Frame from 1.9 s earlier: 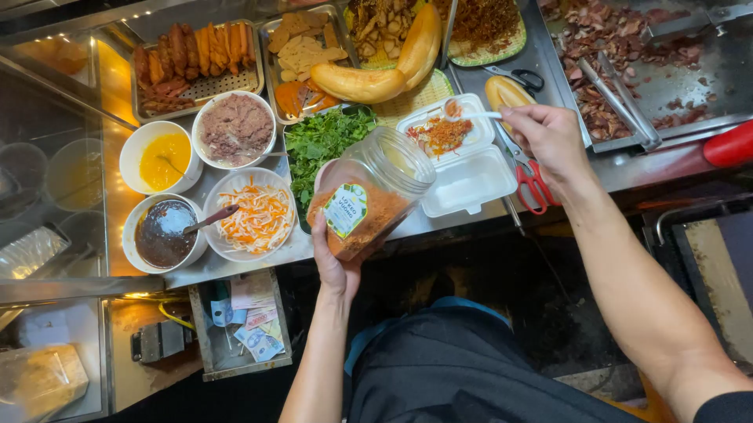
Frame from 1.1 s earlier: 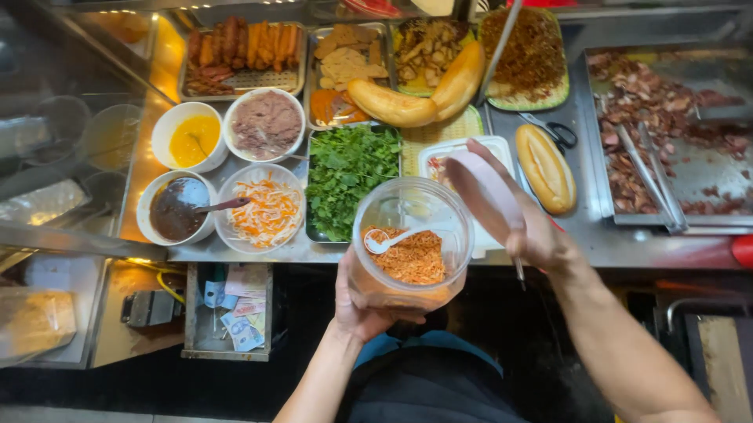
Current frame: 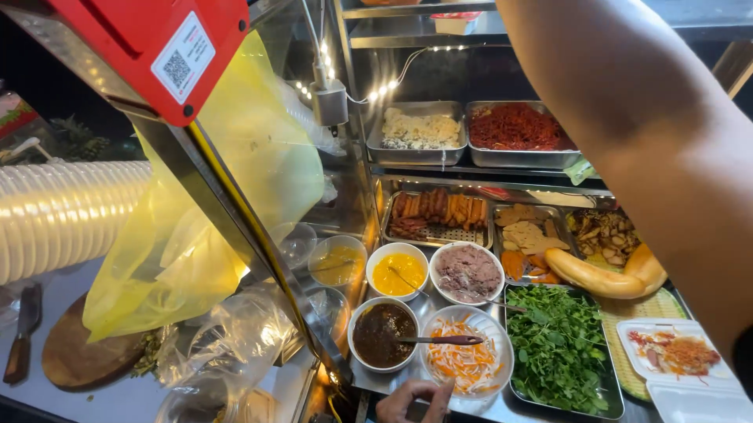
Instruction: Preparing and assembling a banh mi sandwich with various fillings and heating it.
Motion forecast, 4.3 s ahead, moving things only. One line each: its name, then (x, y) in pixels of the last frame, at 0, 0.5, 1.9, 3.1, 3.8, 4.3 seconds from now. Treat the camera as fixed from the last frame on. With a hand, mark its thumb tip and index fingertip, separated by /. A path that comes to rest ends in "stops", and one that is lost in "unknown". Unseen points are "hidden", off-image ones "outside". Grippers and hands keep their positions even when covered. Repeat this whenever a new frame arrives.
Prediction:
slit bread roll: outside outside outside outside outside (633, 370)
left hand: (451, 385)/(441, 397) (488, 361)/(480, 346) outside outside outside (655, 410)/(677, 391)
right hand: (365, 72)/outside (429, 124)/(440, 109) outside outside outside (727, 412)/(717, 341)

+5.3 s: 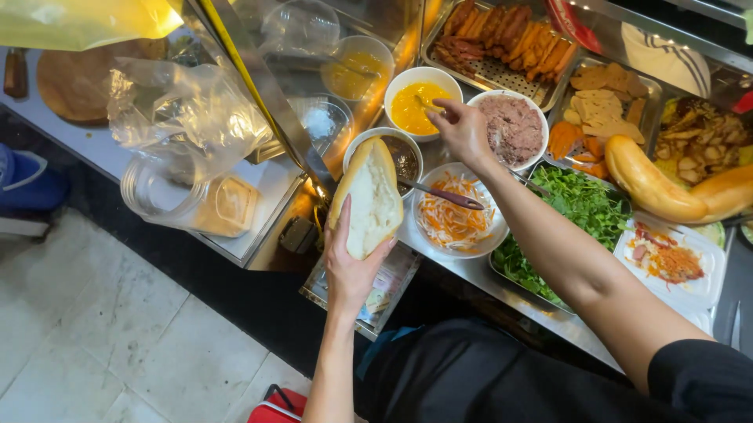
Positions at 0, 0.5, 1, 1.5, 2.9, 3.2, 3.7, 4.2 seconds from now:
slit bread roll: (369, 197) (386, 178) (382, 167) (410, 140) (424, 142) (425, 144) (428, 147) (432, 146)
metal butter spoon: (428, 107) (443, 113) (440, 112) (463, 195) (448, 82) stops
metal pâté spoon: (529, 184) (529, 184) (529, 184) (529, 184) (519, 133) (520, 124) (524, 143) (534, 145)
left hand: (392, 243)/(349, 196) (419, 213)/(366, 168) (410, 200)/(363, 158) (425, 190)/(390, 128) (448, 190)/(409, 130) (449, 189)/(410, 130) (450, 191)/(413, 133) (457, 190)/(420, 132)
right hand: (427, 117)/(431, 102) (455, 114)/(449, 115) (481, 109)/(468, 112) (496, 218)/(482, 211) (516, 144)/(515, 136) (525, 136)/(519, 130) (525, 153)/(519, 151) (555, 145)/(543, 146)

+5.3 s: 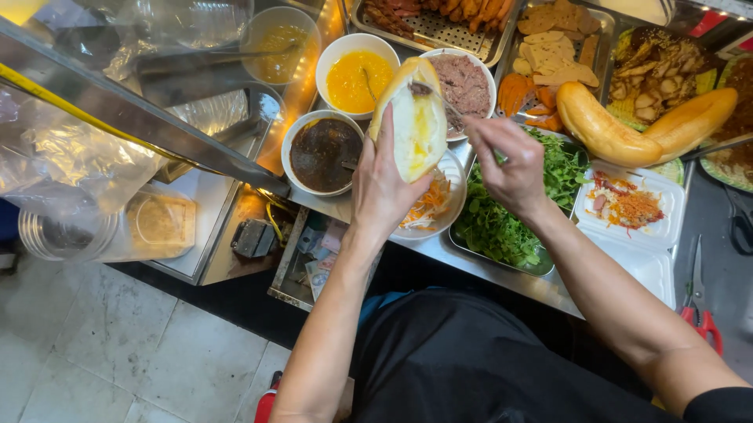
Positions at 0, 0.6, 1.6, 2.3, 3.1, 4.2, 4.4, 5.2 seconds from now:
slit bread roll: (413, 120) (411, 115) (372, 142) (373, 141) (383, 125) (473, 194) (559, 254) outside
metal pâté spoon: (453, 110) (488, 100) (465, 126) (467, 118) (451, 122) hidden hidden hidden
left hand: (424, 175)/(384, 105) (408, 186)/(385, 105) (391, 199)/(341, 126) (391, 195)/(343, 126) (397, 187)/(350, 108) (474, 280)/(440, 184) (530, 319)/(526, 234) (741, 395)/(731, 310)
right hand: (473, 129)/(463, 116) (518, 96)/(506, 91) (468, 130)/(463, 124) (479, 113)/(468, 113) (483, 151)/(469, 140) (551, 182)/(555, 166) (735, 295)/(745, 280) outside

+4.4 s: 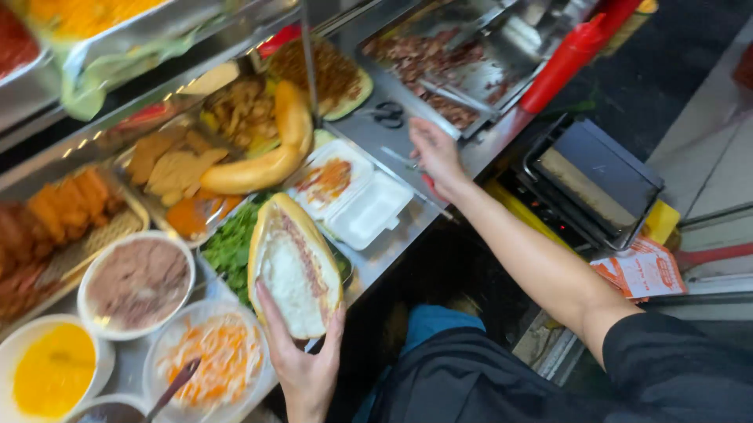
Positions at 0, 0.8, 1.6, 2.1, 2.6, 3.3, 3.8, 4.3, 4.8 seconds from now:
slit bread roll: (294, 266) (437, 146) (421, 150) (454, 141) (435, 127) (333, 271) (286, 327) (250, 259) (264, 268)
red squeeze bottle: (560, 66) (549, 70) (532, 98) (548, 65) (577, 50) hidden hidden hidden hidden
metal tongs: (459, 98) (459, 98) (459, 98) (459, 98) (459, 98) (454, 73) (325, 217) (339, 264) (311, 249)
bunch of cilantro sprigs: hidden hidden hidden hidden hidden hidden hidden (245, 281) (281, 273)
left hand: (340, 314)/(261, 287) (472, 175)/(413, 150) (461, 182)/(397, 157) (489, 181)/(427, 151) (474, 151)/(416, 135) (388, 280)/(330, 297) (342, 335)/(262, 358) (310, 266)/(223, 286) (328, 275)/(241, 296)
right hand: (412, 135)/(409, 121) (577, 50)/(556, 49) (514, 119)/(535, 84) (573, 48)/(547, 53) (581, 55)/(535, 88) (478, 90)/(480, 84) (354, 222)/(341, 208) (372, 274)/(352, 252) (345, 263)/(325, 242)

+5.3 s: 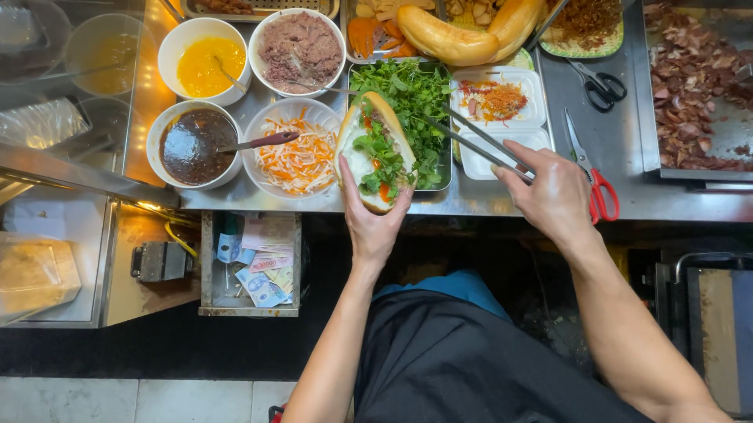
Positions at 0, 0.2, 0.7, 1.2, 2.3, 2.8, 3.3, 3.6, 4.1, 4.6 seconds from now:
slit bread roll: (376, 153) (376, 155) (403, 135) (451, 148) (710, 200) (656, 257) hidden hidden hidden hidden
metal tongs: (480, 143) (482, 158) (482, 164) (510, 178) outside outside outside outside outside outside
bunch of cilantro sprigs: (381, 159) (381, 161) (409, 141) (450, 151) (713, 205) (658, 257) hidden hidden hidden hidden
left hand: (416, 192)/(342, 153) (415, 195)/(342, 154) (436, 180)/(368, 137) (482, 203)/(422, 143) (723, 247)/(708, 198) unknown
right hand: (499, 174)/(505, 146) (501, 184)/(499, 162) (506, 198)/(510, 170) (524, 217)/(534, 185) outside outside outside outside outside outside

